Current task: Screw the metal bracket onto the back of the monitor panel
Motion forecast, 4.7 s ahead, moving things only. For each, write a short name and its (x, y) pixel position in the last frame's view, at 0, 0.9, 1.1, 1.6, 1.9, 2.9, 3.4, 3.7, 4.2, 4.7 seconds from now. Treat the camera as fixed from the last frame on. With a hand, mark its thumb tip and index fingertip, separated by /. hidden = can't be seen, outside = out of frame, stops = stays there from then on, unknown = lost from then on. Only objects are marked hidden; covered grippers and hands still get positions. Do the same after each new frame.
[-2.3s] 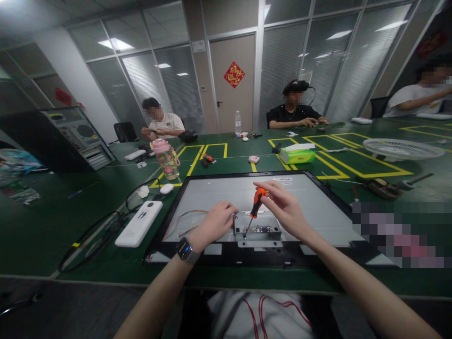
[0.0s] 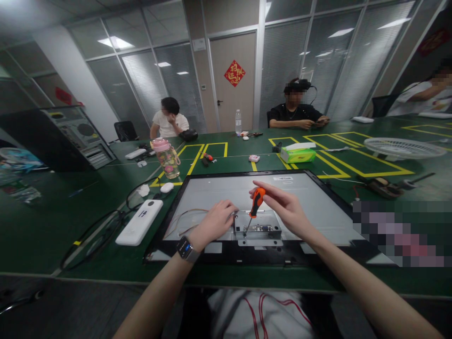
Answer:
orange and black screwdriver: (254, 206) (273, 203) (271, 203) (276, 206) (279, 206) (282, 206) (279, 204) (279, 206) stops
right hand: (262, 197)/(253, 184) (268, 191)/(266, 181) (265, 194)/(263, 185) (275, 192)/(271, 188) (284, 189)/(277, 187) (284, 192)/(280, 189) (286, 189)/(276, 182) (279, 192)/(274, 187) (287, 192)/(283, 191) (289, 192)/(280, 193)

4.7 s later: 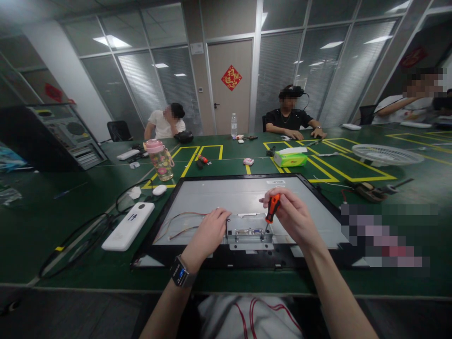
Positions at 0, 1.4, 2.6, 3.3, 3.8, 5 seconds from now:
right hand: (279, 196)/(270, 197) (282, 197)/(272, 195) (282, 196)/(275, 189) (279, 201)/(277, 195) (285, 203)/(277, 204) (277, 201)/(274, 192)

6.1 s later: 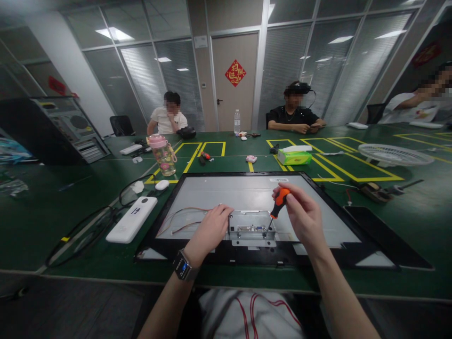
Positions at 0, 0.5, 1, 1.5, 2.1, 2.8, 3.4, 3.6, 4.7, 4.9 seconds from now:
right hand: (286, 195)/(280, 186) (283, 197)/(284, 193) (291, 196)/(283, 195) (293, 193)/(281, 193) (287, 194)/(278, 185) (290, 197)/(286, 193) (293, 193)/(284, 188) (292, 194)/(284, 191) (285, 196)/(283, 187) (289, 195)/(282, 186)

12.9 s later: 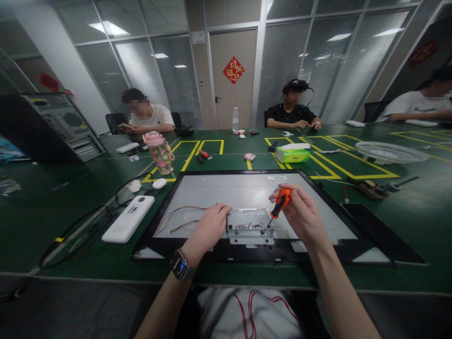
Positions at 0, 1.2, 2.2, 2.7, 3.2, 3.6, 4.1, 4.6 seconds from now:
right hand: (292, 191)/(280, 187) (284, 195)/(283, 190) (288, 192)/(281, 185) (293, 193)/(285, 192) (290, 196)/(284, 197) (289, 196)/(283, 197) (292, 193)/(281, 192) (286, 194)/(280, 185)

